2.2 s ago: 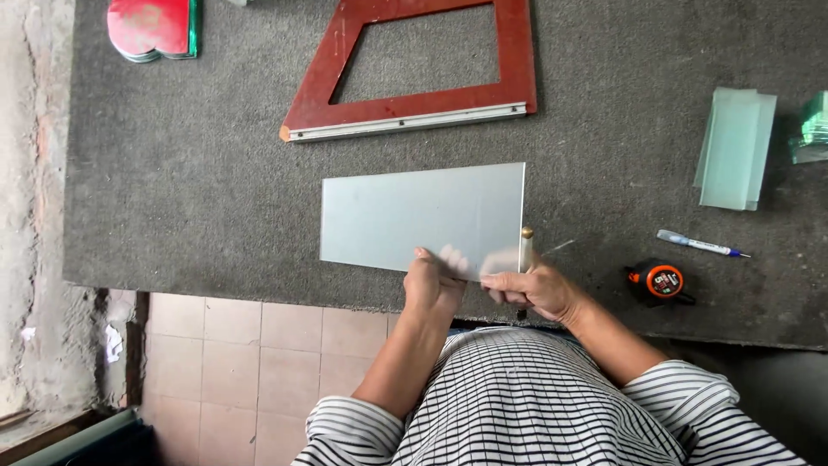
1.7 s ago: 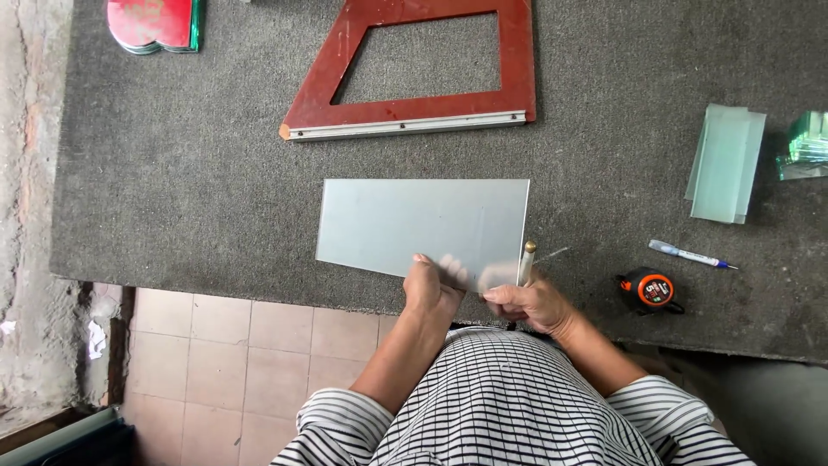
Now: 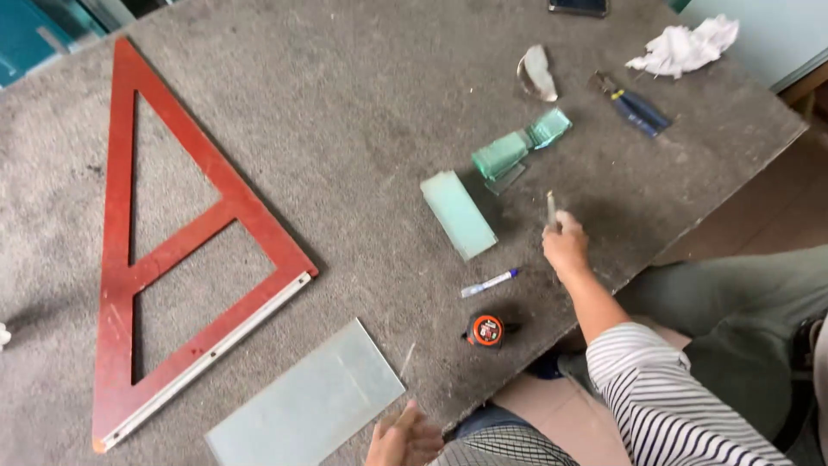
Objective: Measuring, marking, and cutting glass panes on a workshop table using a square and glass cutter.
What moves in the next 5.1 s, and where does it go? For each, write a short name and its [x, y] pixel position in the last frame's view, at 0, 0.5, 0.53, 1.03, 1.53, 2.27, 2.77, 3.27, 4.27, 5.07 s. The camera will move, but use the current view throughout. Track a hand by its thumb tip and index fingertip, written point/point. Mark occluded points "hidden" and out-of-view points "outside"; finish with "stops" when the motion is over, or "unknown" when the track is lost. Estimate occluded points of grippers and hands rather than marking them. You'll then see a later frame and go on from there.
brass-capped glass cutter: [552, 217] [552, 236] stops
orange and black tape measure: [486, 331] [486, 331] [486, 322] [412, 400] outside outside hidden hidden [318, 455] [322, 451]
blue and white marker pen: [489, 282] [486, 294] [487, 297] [496, 318] [410, 443] outside hidden hidden [455, 389] [418, 438]
left hand: [412, 398]/[422, 415] [495, 318]/[503, 309] [496, 317]/[499, 311] [401, 388]/[395, 402] outside outside unknown
right hand: [550, 226]/[550, 220] [506, 303]/[503, 293] [504, 303]/[505, 294] [479, 322]/[468, 322] [420, 459]/[399, 445] outside unknown

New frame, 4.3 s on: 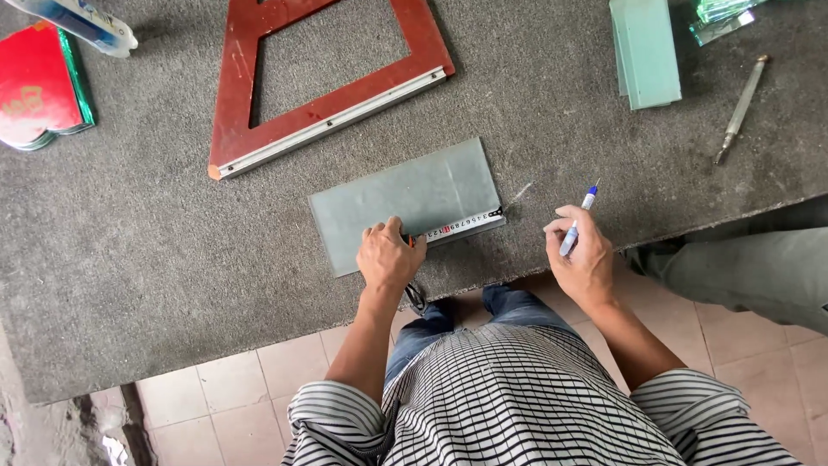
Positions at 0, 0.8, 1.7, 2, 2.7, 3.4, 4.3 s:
orange and black tape measure: [406, 242] [410, 241] [411, 242] [410, 241] [411, 242] [396, 201] [391, 187]
blue and white marker pen: [578, 220] [522, 253] [504, 254] [502, 255] [534, 245] [547, 232] [507, 210]
left hand: [421, 241]/[403, 237] [434, 240]/[403, 235] [435, 241]/[403, 233] [434, 241]/[403, 232] [435, 240]/[404, 234] [418, 197]/[392, 199] [415, 188]/[389, 183]
right hand: [552, 230]/[558, 211] [500, 245]/[503, 242] [483, 242]/[483, 237] [484, 242]/[483, 238] [518, 230]/[517, 225] [530, 213]/[531, 207] [486, 193]/[483, 186]

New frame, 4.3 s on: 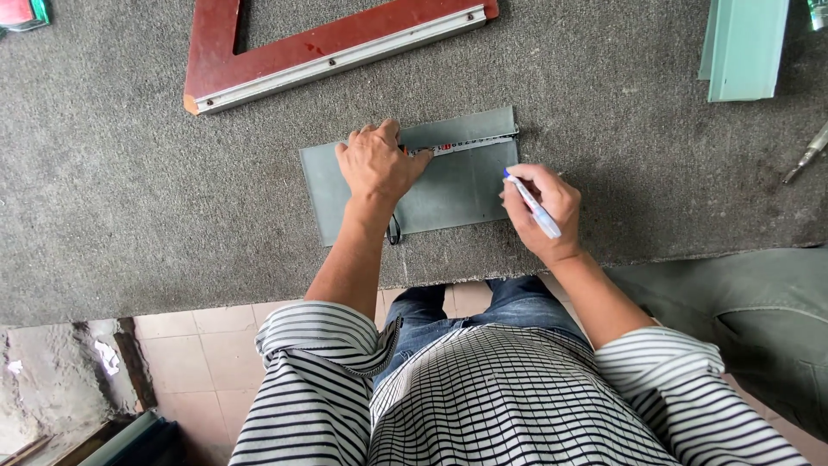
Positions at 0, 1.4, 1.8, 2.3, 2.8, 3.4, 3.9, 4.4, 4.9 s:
blue and white marker pen: [532, 205] [506, 185] [506, 185] [538, 202] [589, 176] [587, 172] [586, 163] [611, 138] [612, 139]
right hand: [512, 181]/[510, 172] [485, 165]/[485, 160] [486, 165]/[484, 160] [516, 171]/[512, 163] [572, 166]/[595, 151] [574, 163]/[595, 146] [578, 170]/[600, 145] [611, 146]/[619, 143] [612, 142]/[619, 139]

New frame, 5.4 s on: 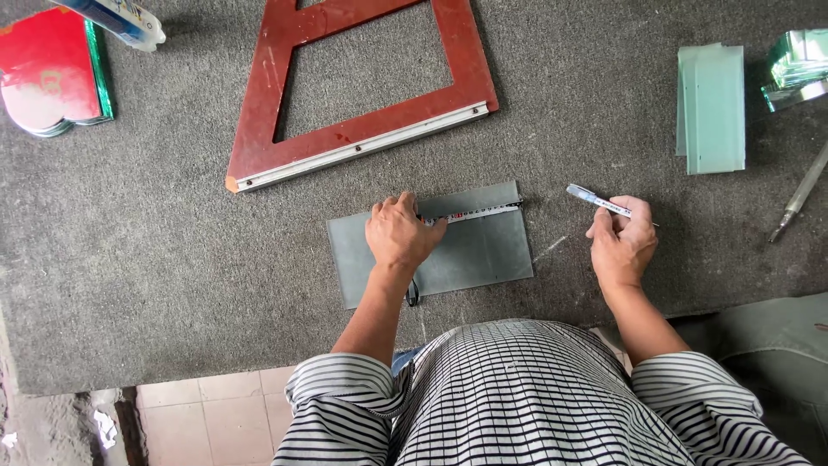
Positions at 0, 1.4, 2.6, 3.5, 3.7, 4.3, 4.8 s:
right hand: [604, 210]/[610, 202] [621, 203]/[622, 202] [618, 204]/[620, 201] [619, 205]/[621, 202] [619, 205]/[623, 202] [625, 206]/[626, 201] [618, 205]/[630, 203]

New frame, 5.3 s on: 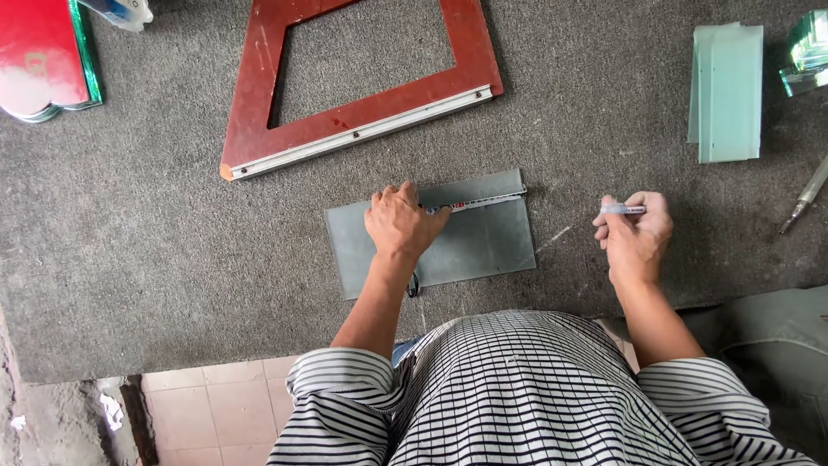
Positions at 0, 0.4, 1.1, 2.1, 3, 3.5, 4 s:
orange and black tape measure: [422, 208] [422, 207] [440, 247] [487, 285] [494, 263] [503, 272] [534, 254]
left hand: [449, 211]/[416, 205] [447, 213]/[416, 205] [483, 230]/[458, 233] [523, 284]/[516, 270] [526, 260]/[517, 283] [530, 265]/[525, 295] [529, 212]/[520, 232]
right hand: [606, 198]/[624, 201] [604, 197]/[612, 196] [568, 210]/[564, 181] [550, 224]/[553, 217] [529, 243]/[533, 246] [535, 244]/[536, 256] [511, 283]/[523, 232]

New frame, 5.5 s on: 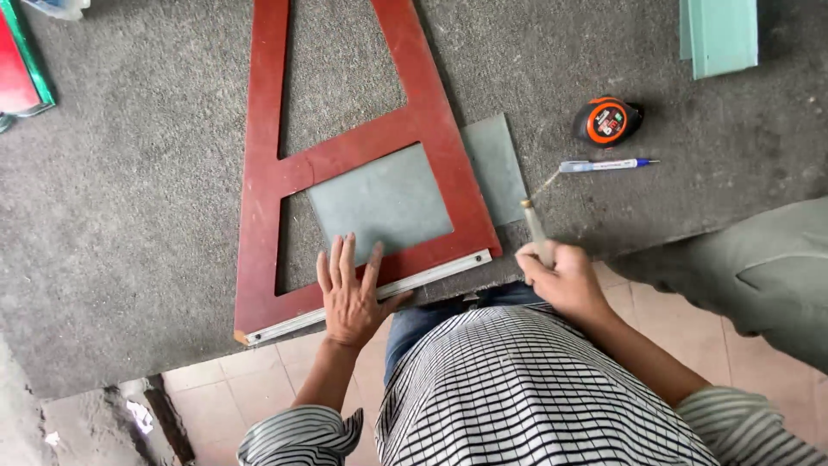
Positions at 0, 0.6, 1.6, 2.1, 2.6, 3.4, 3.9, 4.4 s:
brass-capped glass cutter: [538, 241] [522, 234] [553, 171] [501, 143] [475, 137] [469, 146] [511, 262] [592, 250]
large red triangular square: [349, 153] [342, 130] [331, 123] [325, 119] [325, 117] [326, 121] [328, 127] [332, 128]
left hand: [415, 292]/[383, 244] [403, 271]/[382, 225] [415, 270]/[381, 197] [417, 272]/[382, 197] [416, 271]/[383, 197] [418, 271]/[385, 198] [419, 271]/[385, 200] [415, 267]/[414, 216]
right hand: [518, 259]/[518, 270] [488, 240]/[486, 250] [532, 170]/[524, 163] [493, 145]/[490, 143] [480, 138]/[484, 140] [478, 141]/[487, 148] [507, 241]/[516, 253] [564, 246]/[553, 254]

